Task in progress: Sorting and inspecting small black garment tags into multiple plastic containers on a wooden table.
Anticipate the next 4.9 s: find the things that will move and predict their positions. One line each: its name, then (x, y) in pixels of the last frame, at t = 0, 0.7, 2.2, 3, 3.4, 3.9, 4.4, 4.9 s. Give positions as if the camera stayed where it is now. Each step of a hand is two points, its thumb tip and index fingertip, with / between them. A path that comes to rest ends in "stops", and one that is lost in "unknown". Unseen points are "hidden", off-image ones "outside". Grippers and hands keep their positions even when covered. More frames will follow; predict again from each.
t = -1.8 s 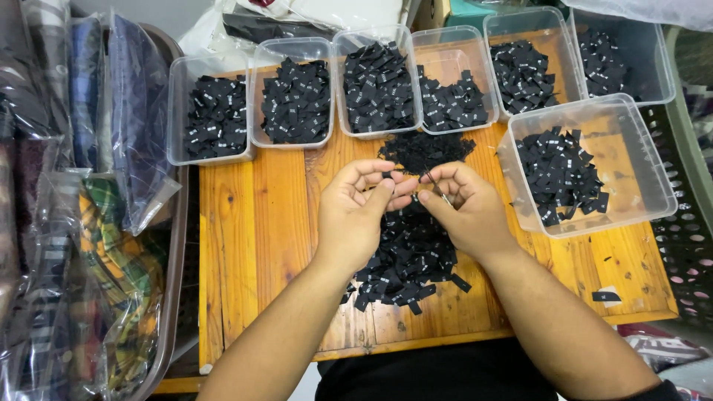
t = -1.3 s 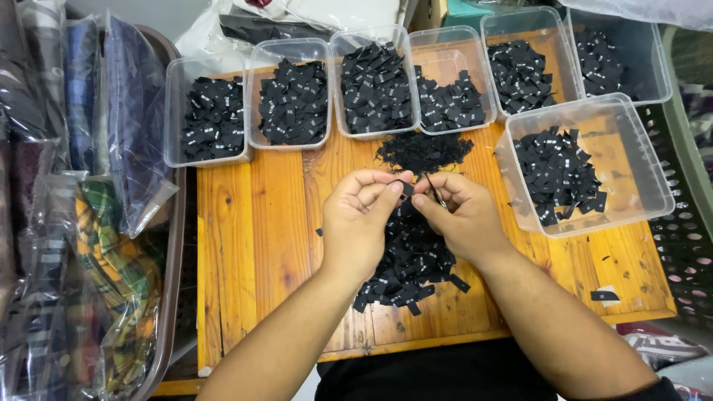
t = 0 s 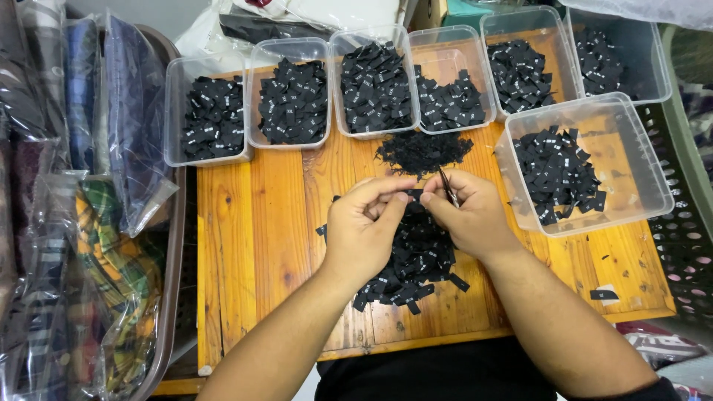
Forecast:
small black garment tag: (414, 194) (418, 198) (405, 181) (409, 183) (410, 182) (411, 180) stops
left hand: (402, 196)/(412, 184) (401, 198)/(406, 183) (397, 186)/(400, 178) (401, 185)/(401, 176) (402, 185)/(403, 175) (404, 183)/(404, 174) (405, 176)/(406, 171) (404, 171)/(405, 168)
right hand: (425, 194)/(424, 189) (429, 195)/(426, 191) (437, 182)/(425, 173) (420, 194)/(416, 183) (419, 194)/(416, 182) (418, 193)/(416, 183) (419, 188)/(418, 182) (420, 181)/(418, 180)

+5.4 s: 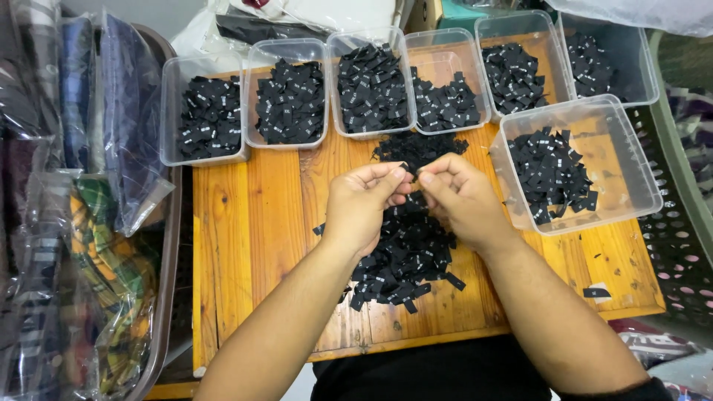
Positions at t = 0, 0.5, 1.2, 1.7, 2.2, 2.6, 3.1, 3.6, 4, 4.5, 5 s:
small black garment tag: (405, 168) (407, 175) (415, 183) (415, 190) (415, 190) (417, 193) (414, 191) (420, 192) (414, 192) (417, 197) (416, 199)
black metal thread snips: hidden (447, 182) (452, 180) (444, 181) (453, 184) (452, 182) (452, 185) (454, 185) (429, 190) (432, 198) (437, 202)
left hand: (401, 171)/(403, 164) (393, 179)/(410, 170) (404, 192)/(398, 173) (415, 196)/(409, 179) (410, 195)/(403, 174) (407, 194)/(398, 177) (408, 192)/(402, 178) (416, 196)/(415, 186) (403, 191)/(407, 189) (404, 194)/(409, 196) (404, 196)/(408, 196)
right hand: (425, 173)/(419, 174) (422, 179)/(422, 164) (426, 180)/(429, 175) (421, 193)/(422, 190) (421, 192)/(424, 182) (426, 192)/(424, 185) (422, 194)/(423, 185) (425, 193)/(427, 185) (435, 188)/(417, 199) (425, 194)/(412, 203) (426, 197)/(412, 203)

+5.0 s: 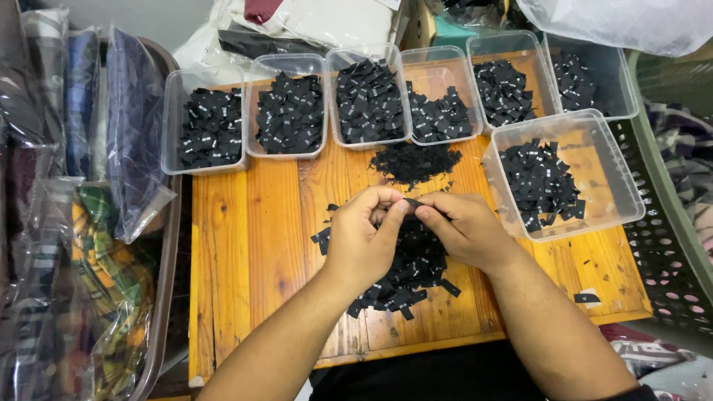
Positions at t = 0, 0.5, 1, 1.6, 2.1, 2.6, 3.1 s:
black metal thread snips: (432, 208) (431, 207) (432, 208) (441, 202) (445, 204) (547, 96) (532, 104)
left hand: (400, 202)/(404, 202) (398, 203)/(402, 201) (400, 203)/(404, 201) (405, 204)/(407, 199) (410, 204)/(408, 192) (361, 170)/(366, 162) (342, 191)/(358, 180)
right hand: (421, 203)/(408, 209) (421, 200)/(409, 208) (419, 201)/(406, 210) (417, 208)/(413, 197) (424, 210)/(423, 211) (536, 111)/(539, 98) (518, 109)/(516, 90)

